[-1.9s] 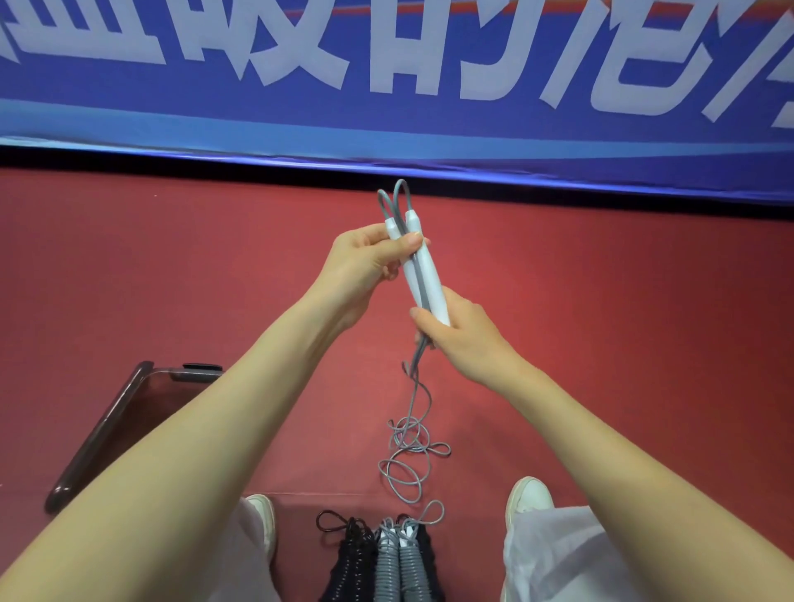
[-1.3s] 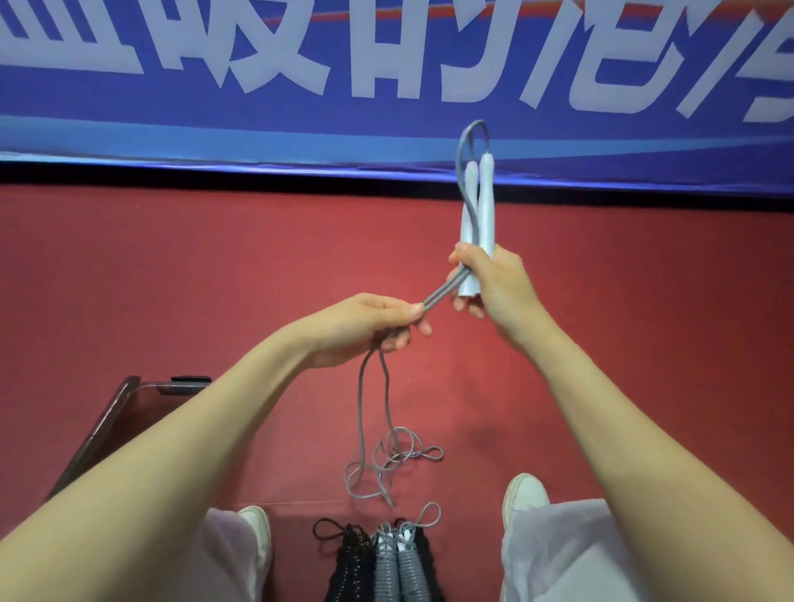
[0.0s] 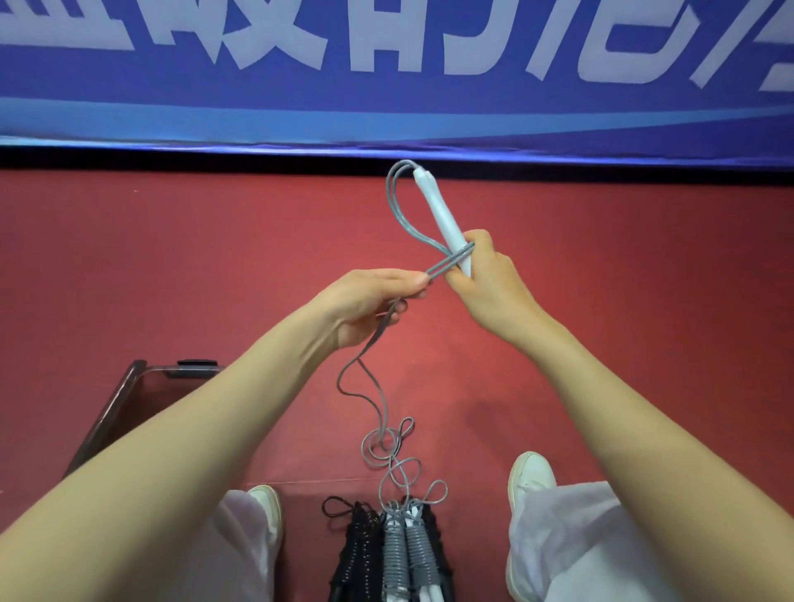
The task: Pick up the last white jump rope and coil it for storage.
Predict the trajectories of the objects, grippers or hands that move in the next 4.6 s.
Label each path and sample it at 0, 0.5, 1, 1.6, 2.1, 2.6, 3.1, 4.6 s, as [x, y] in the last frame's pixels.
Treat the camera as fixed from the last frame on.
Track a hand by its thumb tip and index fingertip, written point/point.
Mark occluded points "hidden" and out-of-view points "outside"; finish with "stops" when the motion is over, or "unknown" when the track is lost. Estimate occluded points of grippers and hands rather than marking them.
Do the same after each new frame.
white-handled jump rope with gray cord: [450, 233] [436, 234] [397, 355] [461, 231] [437, 235] [430, 251] [455, 260] [421, 329]
left hand: [426, 283]/[430, 288] [434, 268]/[418, 294] [395, 299]/[387, 303] [426, 298]/[430, 308] [424, 275]/[412, 296] [404, 305]/[404, 308] [429, 294]/[439, 309] [399, 303]/[399, 306]
right hand: [446, 269]/[453, 247] [442, 223]/[414, 248] [407, 383]/[424, 364] [452, 258]/[472, 240] [446, 214]/[432, 263] [445, 246]/[412, 280] [452, 280]/[468, 243] [425, 314]/[427, 351]

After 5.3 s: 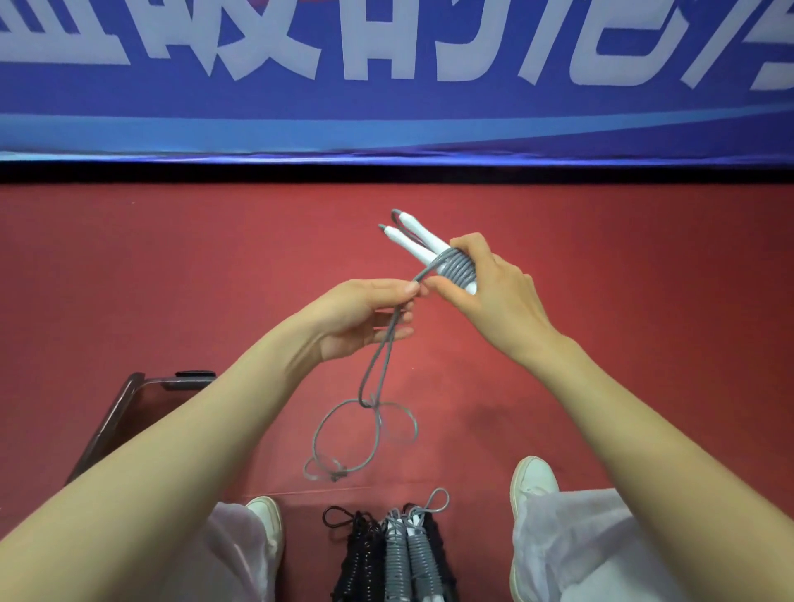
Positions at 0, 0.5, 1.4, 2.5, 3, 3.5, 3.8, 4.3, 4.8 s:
white-handled jump rope with gray cord: [443, 257] [427, 251] [433, 274] [459, 252] [466, 249] [462, 256] [476, 247] [424, 361] [455, 248]
left hand: [419, 292]/[434, 298] [423, 279]/[430, 259] [404, 311]/[410, 314] [434, 287]/[445, 294] [425, 271]/[431, 291] [422, 299]/[422, 320] [407, 297]/[402, 310] [398, 315]/[404, 312] [423, 278]/[442, 314]
right hand: [426, 275]/[450, 252] [424, 258]/[430, 253] [435, 257]/[448, 191] [444, 268]/[483, 194] [425, 285]/[481, 211] [461, 235]/[463, 243] [479, 219]/[439, 241] [400, 369]/[417, 363] [446, 262]/[460, 212]

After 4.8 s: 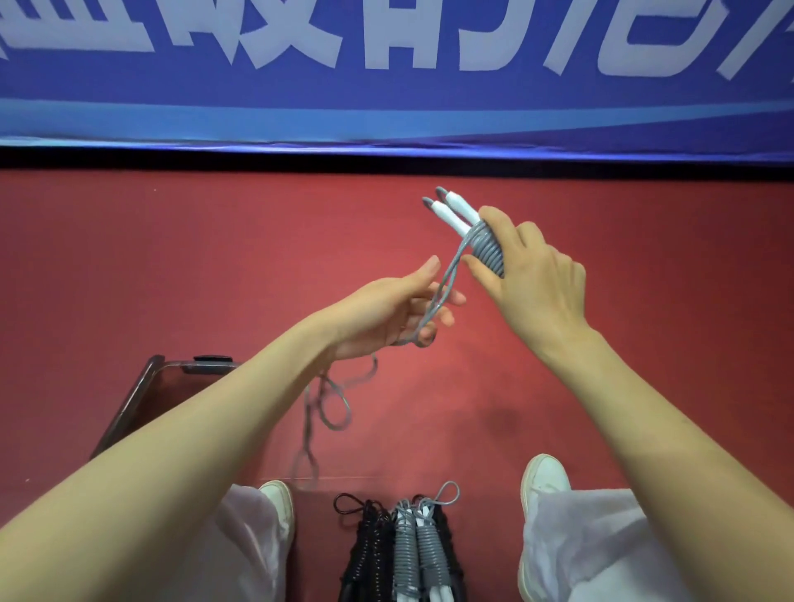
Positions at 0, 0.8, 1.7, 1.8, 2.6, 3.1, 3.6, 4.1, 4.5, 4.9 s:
white-handled jump rope with gray cord: [479, 240] [472, 243] [471, 250] [466, 249] [479, 279] [482, 294] [477, 249] [481, 259] [476, 280] [497, 274]
left hand: [446, 269]/[462, 307] [436, 273]/[437, 281] [434, 268]/[433, 256] [452, 284]/[444, 273] [435, 296]/[442, 303] [456, 294]/[446, 310] [434, 279]/[412, 276] [443, 258]/[439, 264] [445, 260]/[456, 269] [425, 288]/[430, 312]
right hand: [468, 253]/[485, 203] [440, 268]/[464, 229] [448, 247]/[465, 242] [443, 246]/[457, 245] [482, 246]/[451, 297] [465, 295]/[477, 265] [454, 262]/[470, 224] [470, 232]/[466, 242] [474, 228]/[444, 274] [488, 221]/[466, 269]

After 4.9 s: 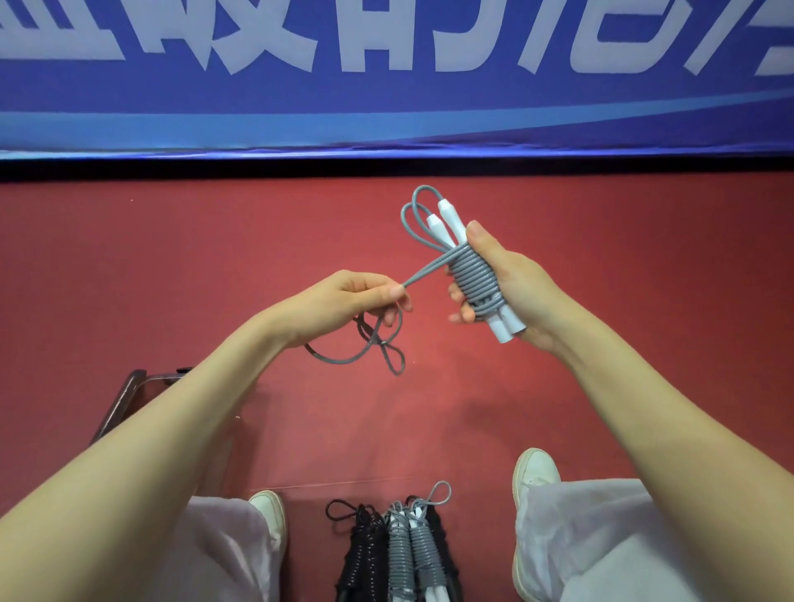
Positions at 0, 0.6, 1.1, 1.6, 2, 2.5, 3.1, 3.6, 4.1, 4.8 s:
white-handled jump rope with gray cord: [473, 273] [458, 360] [478, 252] [451, 265] [462, 254] [452, 282] [446, 344] [483, 252] [478, 259] [486, 261]
left hand: [403, 290]/[409, 314] [411, 322]/[395, 326] [438, 312]/[433, 307] [402, 289]/[400, 279] [419, 270]/[433, 295] [420, 281]/[402, 298] [408, 292]/[408, 298] [425, 279]/[437, 277] [417, 282]/[402, 289] [420, 357]/[417, 303]
right hand: [461, 220]/[442, 269] [417, 364]/[443, 365] [456, 254]/[477, 226] [432, 276]/[450, 242] [437, 259]/[445, 234] [433, 236]/[416, 230] [403, 330]/[419, 323] [454, 250]/[467, 229] [454, 254]/[469, 242] [465, 262]/[481, 243]

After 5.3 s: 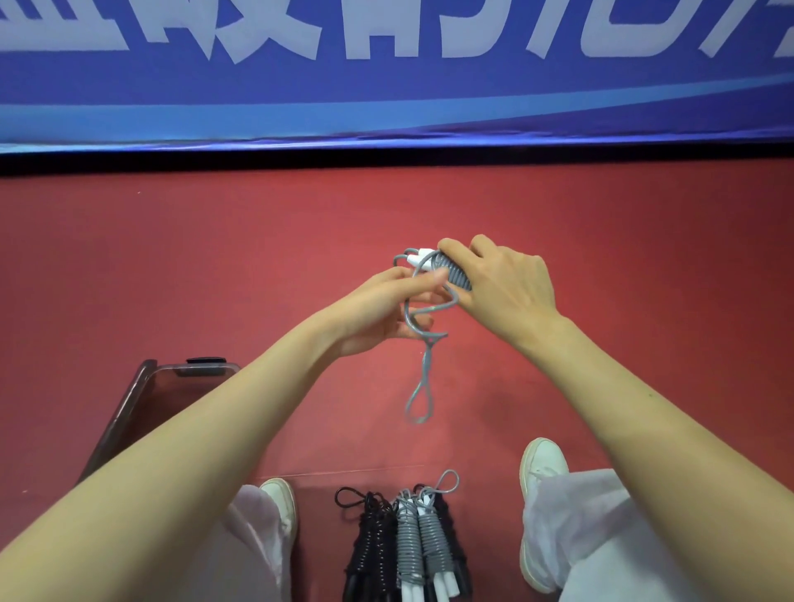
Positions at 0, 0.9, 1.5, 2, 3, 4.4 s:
white-handled jump rope with gray cord: [453, 273] [468, 259] [463, 257] [442, 337] [457, 265] [467, 248]
left hand: [450, 275]/[454, 286] [413, 284]/[425, 271] [417, 272]/[433, 274] [405, 323]/[408, 316] [411, 272]/[417, 258] [422, 257]/[435, 275]
right hand: [436, 283]/[449, 257] [440, 258]/[456, 239] [437, 244]/[448, 204] [412, 355]/[407, 297] [435, 268]/[441, 232] [437, 247]/[444, 217]

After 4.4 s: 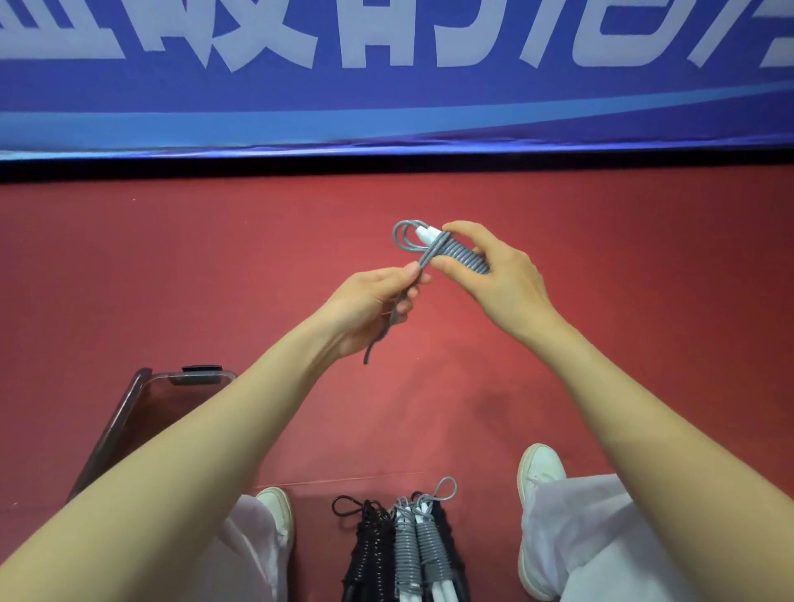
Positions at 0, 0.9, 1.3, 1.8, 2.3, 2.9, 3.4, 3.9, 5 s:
white-handled jump rope with gray cord: [463, 257] [455, 349] [457, 276] [455, 298] [453, 307] [436, 295] [415, 315] [406, 315] [405, 310]
left hand: [419, 266]/[431, 283] [406, 313]/[405, 305] [415, 281]/[420, 274] [422, 274]/[420, 256] [423, 299]/[432, 270] [409, 252]/[410, 256] [424, 264]/[416, 266] [411, 262]/[422, 265] [408, 256]/[416, 243]
right hand: [433, 255]/[440, 226] [415, 342]/[400, 336] [441, 278]/[437, 231] [434, 261]/[421, 234] [430, 278]/[428, 228] [419, 252]/[414, 242] [422, 265]/[428, 266] [432, 252]/[422, 240] [439, 260]/[419, 232]

